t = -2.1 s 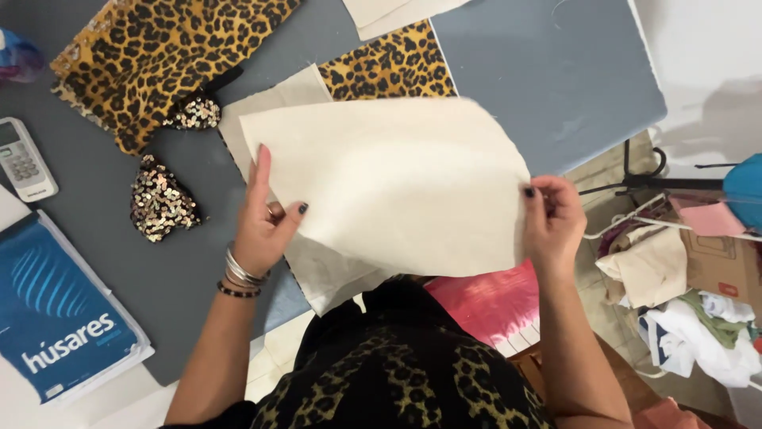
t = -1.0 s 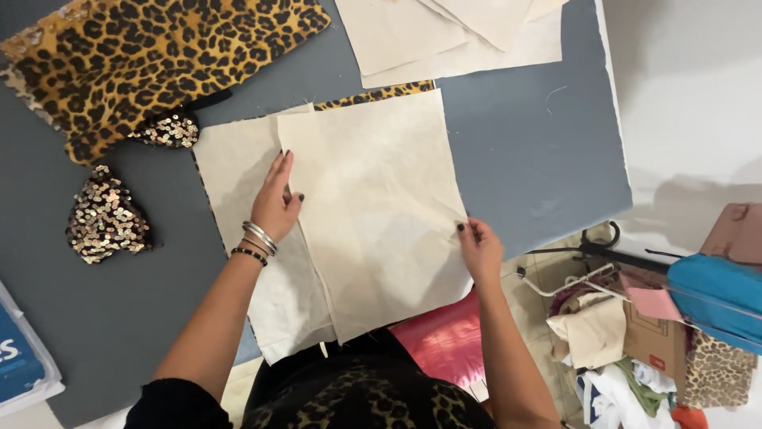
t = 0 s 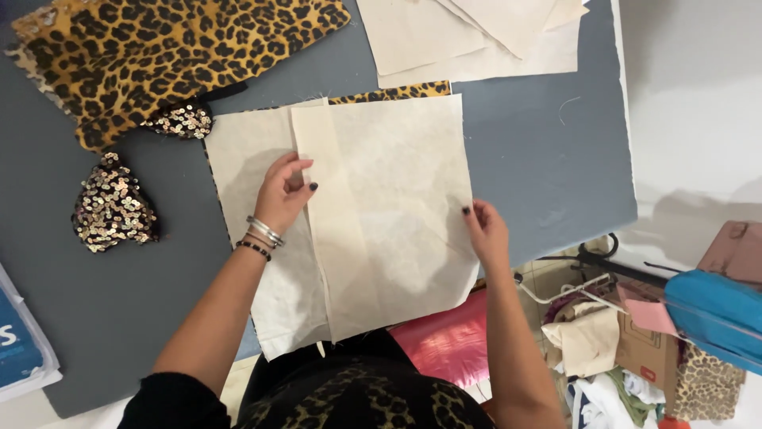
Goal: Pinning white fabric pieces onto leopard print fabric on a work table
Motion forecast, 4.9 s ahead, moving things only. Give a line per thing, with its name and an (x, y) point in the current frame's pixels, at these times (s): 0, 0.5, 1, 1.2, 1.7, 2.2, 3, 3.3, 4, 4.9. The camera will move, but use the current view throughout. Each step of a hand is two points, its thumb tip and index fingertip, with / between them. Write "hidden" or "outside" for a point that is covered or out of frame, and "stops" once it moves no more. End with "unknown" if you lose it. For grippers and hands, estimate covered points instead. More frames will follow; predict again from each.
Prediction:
wide white fabric panel: (387, 212) (393, 198) (387, 200) (386, 199) (382, 201) (386, 203) (389, 224) (387, 228) stops
left hand: (312, 187)/(306, 159) (303, 189)/(297, 147) (303, 183)/(297, 155) (301, 184)/(294, 155) (298, 186)/(293, 157) (300, 188)/(294, 158) (327, 295)/(313, 281) (336, 301)/(327, 292) (341, 311)/(331, 314) (338, 314)/(327, 314)
right hand: (464, 209)/(468, 204) (477, 174)/(477, 168) (459, 169)/(462, 168) (454, 169)/(461, 166) (451, 171)/(459, 168) (451, 172)/(459, 169) (473, 260)/(479, 254) (472, 277)/(477, 275) (472, 285)/(478, 287) (467, 289)/(470, 296)

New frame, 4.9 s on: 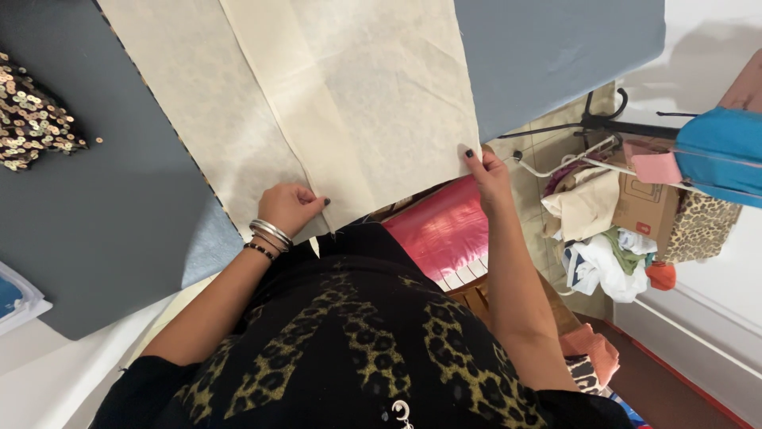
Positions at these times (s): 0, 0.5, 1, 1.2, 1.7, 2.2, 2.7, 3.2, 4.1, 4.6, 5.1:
wide white fabric panel: (363, 95) (357, 88) (357, 89) (355, 88) (359, 62) (355, 71) (356, 69) (353, 62) stops
left hand: (326, 200)/(315, 203) (327, 201)/(314, 203) (325, 203)/(312, 203) (325, 204)/(312, 204) (301, 151)/(298, 160) (252, 62)/(250, 63) (248, 58)/(247, 59) (245, 55)/(242, 49) (243, 53)/(242, 56) stops
right hand: (466, 152)/(469, 160) (472, 155)/(474, 161) (466, 156)/(473, 154) (463, 157)/(472, 152) (474, 121)/(475, 122) (457, 52)/(460, 53) (468, 18)/(466, 17) (445, 2)/outside stops

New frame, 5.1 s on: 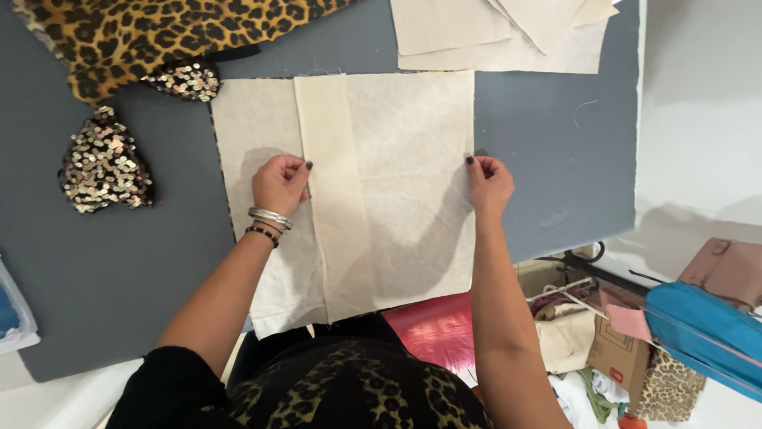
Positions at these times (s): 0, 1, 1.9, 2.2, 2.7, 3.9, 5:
left hand: (307, 167)/(305, 168) (308, 167)/(306, 168) (326, 278)/(322, 279) (330, 283)/(323, 283) (331, 285)/(324, 285) (262, 319)/(258, 320) (288, 322)/(302, 307)
right hand: (470, 159)/(474, 161) (473, 217)/(478, 219) (476, 286)/(471, 287) (484, 283)/(484, 282) (475, 282)/(484, 280) (427, 400)/(432, 397) (319, 300)/(316, 266)

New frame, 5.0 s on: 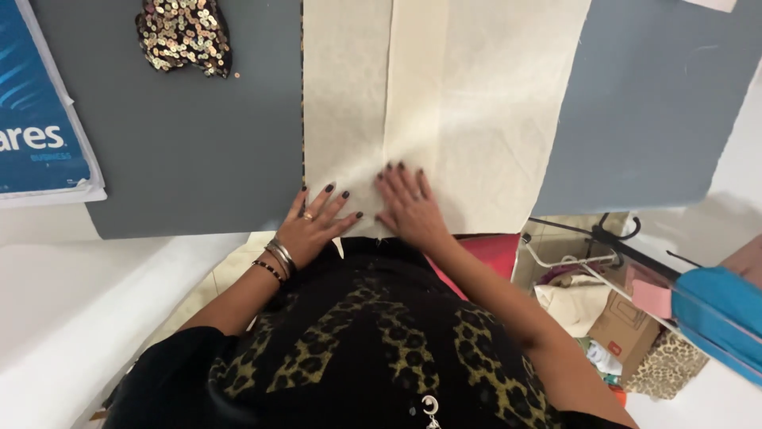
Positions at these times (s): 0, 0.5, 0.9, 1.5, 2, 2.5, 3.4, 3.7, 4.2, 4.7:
sequined heart-shaped pincushion: (185, 33) (185, 33) (185, 33) (185, 33) (229, 104) (237, 145) (197, 127) stops
sewing pin: hidden hidden hidden hidden hidden (225, 133) outside outside outside outside
left hand: (340, 227)/(358, 214) (366, 227)/(374, 216) (347, 237)/(358, 229) (206, 100)/(158, 59) (241, 137)/(201, 77) (244, 175)/(210, 120) outside outside outside outside
right hand: (373, 211)/(376, 176) (388, 227)/(377, 203) (389, 240)/(374, 228) (346, 194)/(338, 184) (229, 104)/(207, 88) (234, 134)/(231, 130) outside outside outside outside

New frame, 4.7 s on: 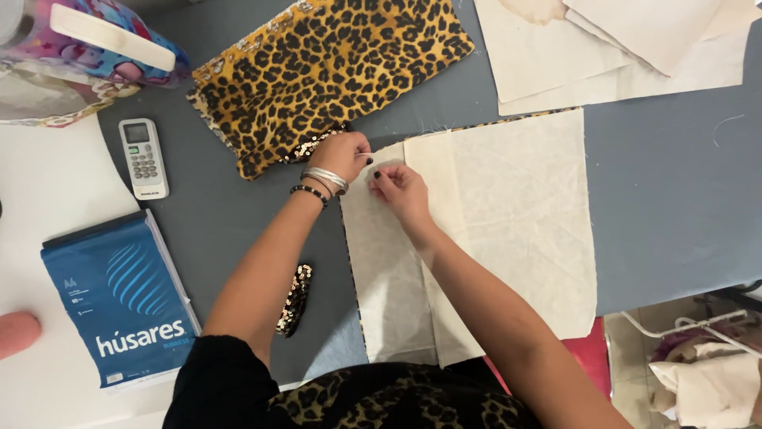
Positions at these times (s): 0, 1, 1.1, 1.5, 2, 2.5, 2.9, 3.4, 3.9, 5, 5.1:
sewing pin: hidden hidden hidden hidden hidden (274, 291) (378, 275) (376, 282) (377, 278) stops
left hand: (366, 157)/(367, 154) (361, 154)/(358, 146) (358, 166)/(343, 154) (366, 264)/(344, 246) (384, 276)/(373, 265) (382, 277)/(371, 268) (380, 276)/(369, 265) (368, 280)/(363, 276) (367, 280)/(363, 273) (390, 365)/(386, 360) (391, 363)/(387, 360)
right hand: (376, 173)/(377, 174) (381, 170)/(385, 168) (380, 171)/(385, 168) (373, 176)/(378, 171) (261, 312)/(245, 312) (269, 304)/(268, 298) (375, 275)/(375, 272) (375, 281)/(378, 281) (377, 279)/(376, 278) (312, 312)/(301, 312) (279, 319)/(261, 323)

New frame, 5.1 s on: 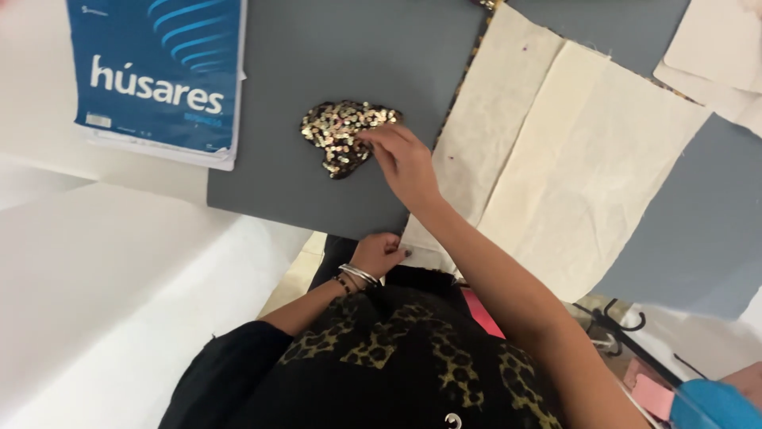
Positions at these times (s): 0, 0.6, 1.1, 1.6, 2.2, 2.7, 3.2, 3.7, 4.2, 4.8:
sewing pin: hidden (347, 123) (437, 253) (423, 259) (429, 255) (427, 256) (408, 253) stops
left hand: (406, 253)/(398, 250) (409, 255)/(402, 247) (415, 260)/(405, 255) (416, 260)/(409, 255) (413, 258)/(408, 255) (409, 258)/(404, 255) (404, 263)/(397, 246) (398, 247)/(390, 245) (393, 246)/(388, 230) (392, 243)/(393, 230)
right hand: (375, 143)/(360, 135) (349, 124)/(345, 121) (447, 249)/(447, 249) (432, 264)/(435, 260) (436, 259)/(435, 257) (436, 253)/(434, 246) (357, 129)/(346, 119) (347, 129)/(346, 123) (345, 126)/(343, 126) (412, 100)/(413, 103)

